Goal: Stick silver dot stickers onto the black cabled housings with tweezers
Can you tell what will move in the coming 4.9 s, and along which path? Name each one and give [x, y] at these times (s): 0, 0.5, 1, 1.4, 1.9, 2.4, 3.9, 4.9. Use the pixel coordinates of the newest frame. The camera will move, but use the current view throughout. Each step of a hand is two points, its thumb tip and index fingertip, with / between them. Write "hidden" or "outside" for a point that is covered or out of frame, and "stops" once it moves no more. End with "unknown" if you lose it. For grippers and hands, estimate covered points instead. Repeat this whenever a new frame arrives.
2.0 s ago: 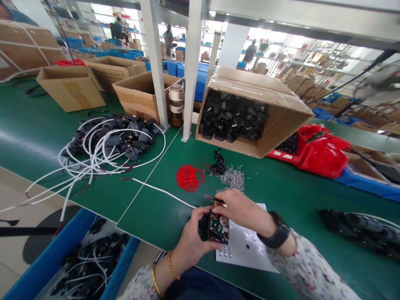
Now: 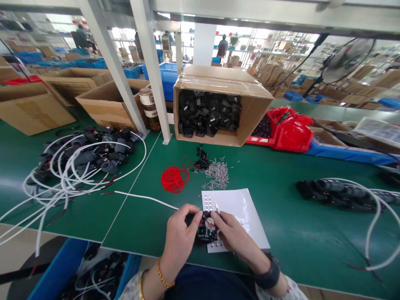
black housing with white cable: [206, 227] [207, 227] [207, 226] [207, 222] [199, 222] [194, 222] [193, 218] [197, 222]
black tweezers: [220, 214] [220, 214] [226, 210] [222, 209] [223, 220] [245, 221] [218, 246] [231, 226]
left hand: [200, 212]/[200, 216] [200, 212]/[199, 217] [200, 211]/[199, 216] [200, 211]/[199, 215] [191, 206]/[197, 211] [184, 206]/[191, 209] [182, 207]/[192, 209] [185, 210]/[194, 211]
right hand: [210, 210]/[210, 225] [211, 212]/[212, 225] [214, 211]/[212, 221] [212, 211]/[212, 223] [210, 216]/[205, 219] [245, 217]/[231, 214] [210, 239]/[201, 226] [215, 217]/[214, 208]

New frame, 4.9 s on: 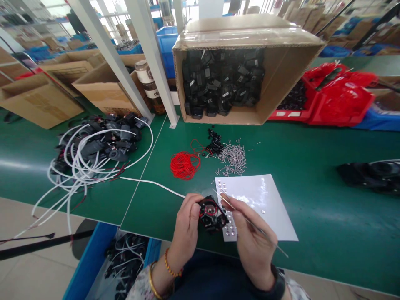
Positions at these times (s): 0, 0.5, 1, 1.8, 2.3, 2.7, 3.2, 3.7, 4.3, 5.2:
black housing with white cable: [211, 214] [214, 216] [222, 220] stops
black tweezers: [253, 225] [257, 194] [233, 196] [235, 203] [237, 204] [239, 207] [240, 208] [244, 209] [244, 208] [243, 205]
left hand: [196, 202]/[207, 203] [203, 200]/[213, 203] [216, 202]/[221, 208] [219, 203]/[223, 211] [218, 202]/[221, 208] stops
right hand: [232, 212]/[230, 202] [240, 192]/[237, 196] [225, 203]/[219, 204] [228, 207]/[230, 218] [229, 204]/[223, 211] [230, 209]/[221, 210] [232, 208]/[224, 212] [232, 209]/[221, 201] [233, 207]/[224, 210] [232, 207]/[221, 201]

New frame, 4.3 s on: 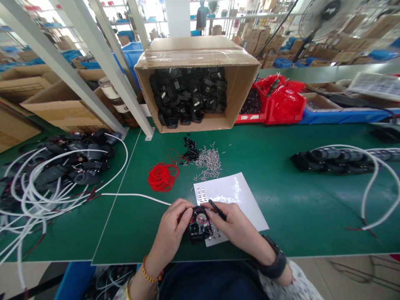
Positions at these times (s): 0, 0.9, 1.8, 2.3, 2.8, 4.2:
black tweezers: [217, 210] [216, 207] [216, 208] [217, 212] [216, 213] [243, 221]
left hand: [193, 208]/[197, 214] [193, 208]/[196, 214] [194, 208]/[197, 214] [193, 208]/[198, 214] [187, 205]/[187, 205] [201, 233]/[198, 203]
right hand: [207, 212]/[200, 216] [206, 211]/[197, 208] [207, 210]/[201, 214] [208, 211]/[200, 211] [208, 215]/[200, 216] [251, 203]/[234, 217]

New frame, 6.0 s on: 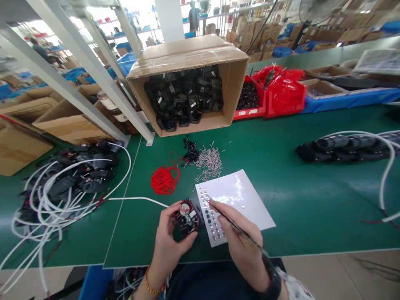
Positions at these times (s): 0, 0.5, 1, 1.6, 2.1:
black housing with white cable: [187, 217] [174, 226] [198, 225] [200, 227] [201, 229]
black tweezers: [241, 231] [245, 214] [223, 197] [208, 198] [213, 207]
left hand: [192, 228]/[180, 208] [180, 243]/[168, 212] [197, 242]/[191, 207] [198, 243]/[195, 213] [197, 245]/[195, 216]
right hand: [220, 218]/[215, 206] [234, 206]/[221, 207] [210, 199]/[207, 202] [207, 207]/[199, 211] [206, 210]/[207, 223]

